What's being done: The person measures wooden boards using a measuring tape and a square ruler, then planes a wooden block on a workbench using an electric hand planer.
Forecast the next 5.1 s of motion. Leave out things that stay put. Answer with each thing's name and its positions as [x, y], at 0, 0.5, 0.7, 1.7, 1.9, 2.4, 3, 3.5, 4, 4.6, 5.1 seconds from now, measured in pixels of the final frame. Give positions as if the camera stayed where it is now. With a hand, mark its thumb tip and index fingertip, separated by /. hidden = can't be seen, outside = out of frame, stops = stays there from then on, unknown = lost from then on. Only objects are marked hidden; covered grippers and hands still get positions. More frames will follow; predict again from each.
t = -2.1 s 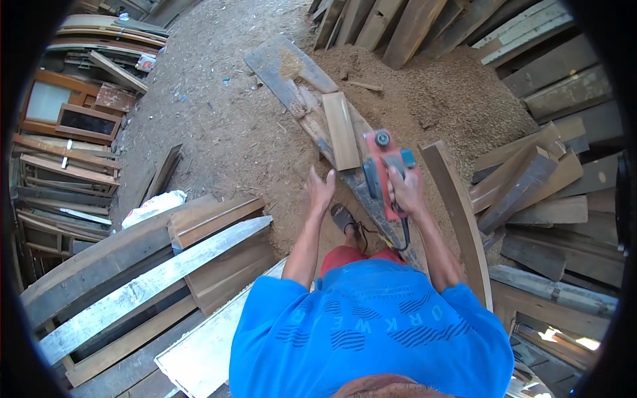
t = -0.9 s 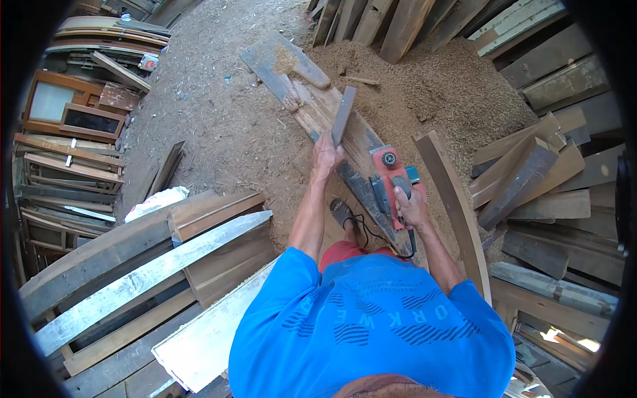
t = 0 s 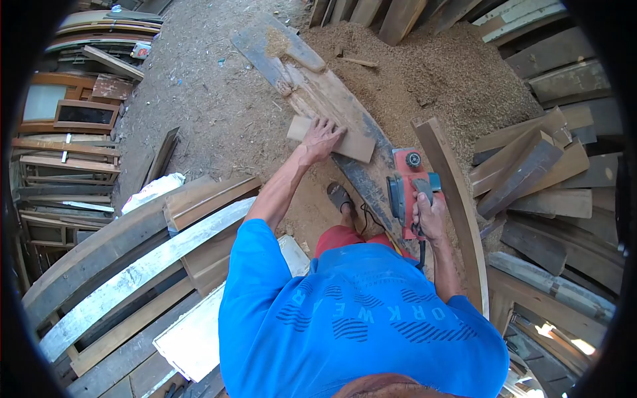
red and teal electric hand planer: [412, 192] [401, 175] [383, 161] [306, 87] [329, 119] [326, 112] [342, 134] [328, 109] [319, 94] [323, 107] [324, 98]
short rectangular wooden block: [331, 139] [333, 108] stops
left hand: [330, 145]/[346, 131] [319, 102]/[337, 89] [307, 126]/[321, 104] [312, 225]/[308, 220] [311, 232]/[307, 227] [316, 222]/[314, 219] [309, 242]/[307, 239] [319, 223]/[316, 218] [312, 235]/[308, 232] [320, 226]/[317, 223] [308, 233]/[306, 230]
right hand: [420, 193]/[414, 199] [405, 179]/[403, 189] [386, 166]/[385, 176] [305, 70]/[310, 87] [328, 117]/[331, 127] [322, 109]/[326, 115] [342, 137]/[345, 141] [325, 105]/[330, 113] [315, 84]/[319, 97] [318, 102]/[324, 110] [320, 89]/[324, 105]

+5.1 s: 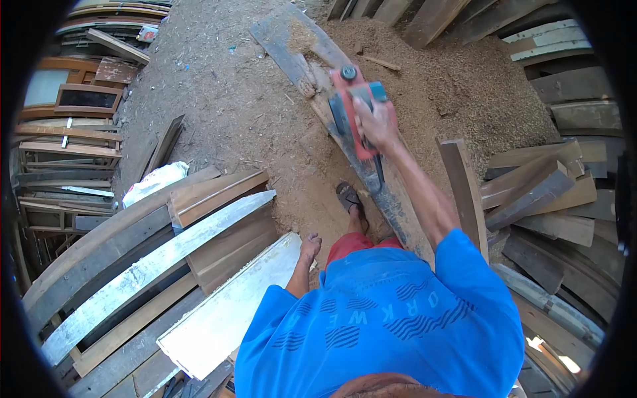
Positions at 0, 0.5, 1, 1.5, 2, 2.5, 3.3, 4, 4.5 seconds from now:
red and teal electric hand planer: [357, 110] [364, 128] [355, 108] [354, 134] [343, 83] [361, 150] [395, 150] [416, 196] [415, 196]
short rectangular wooden block: [355, 112] [355, 112] [355, 112] [355, 112] [355, 112] [355, 112] [355, 112] [353, 120] [354, 127]
left hand: [320, 239]/[318, 235] [331, 230]/[329, 224] [319, 240]/[315, 235] [324, 226]/[321, 222] [319, 235]/[315, 231] [323, 226]/[320, 221] [334, 167]/[315, 158] [354, 160]/[339, 145] [325, 134]/[318, 130]
right hand: [355, 101]/[356, 118] [365, 125]/[364, 135] [351, 98]/[352, 112] [353, 134]/[354, 145] [340, 65]/[340, 81] [361, 158]/[361, 164] [399, 146]/[396, 157] [417, 200]/[415, 211] [418, 199]/[415, 210]

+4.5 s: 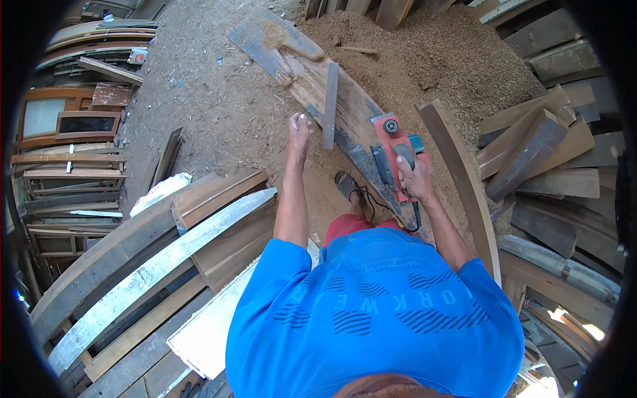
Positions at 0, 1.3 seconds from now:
left hand: [303, 115]/[299, 113] [309, 116]/[331, 117]

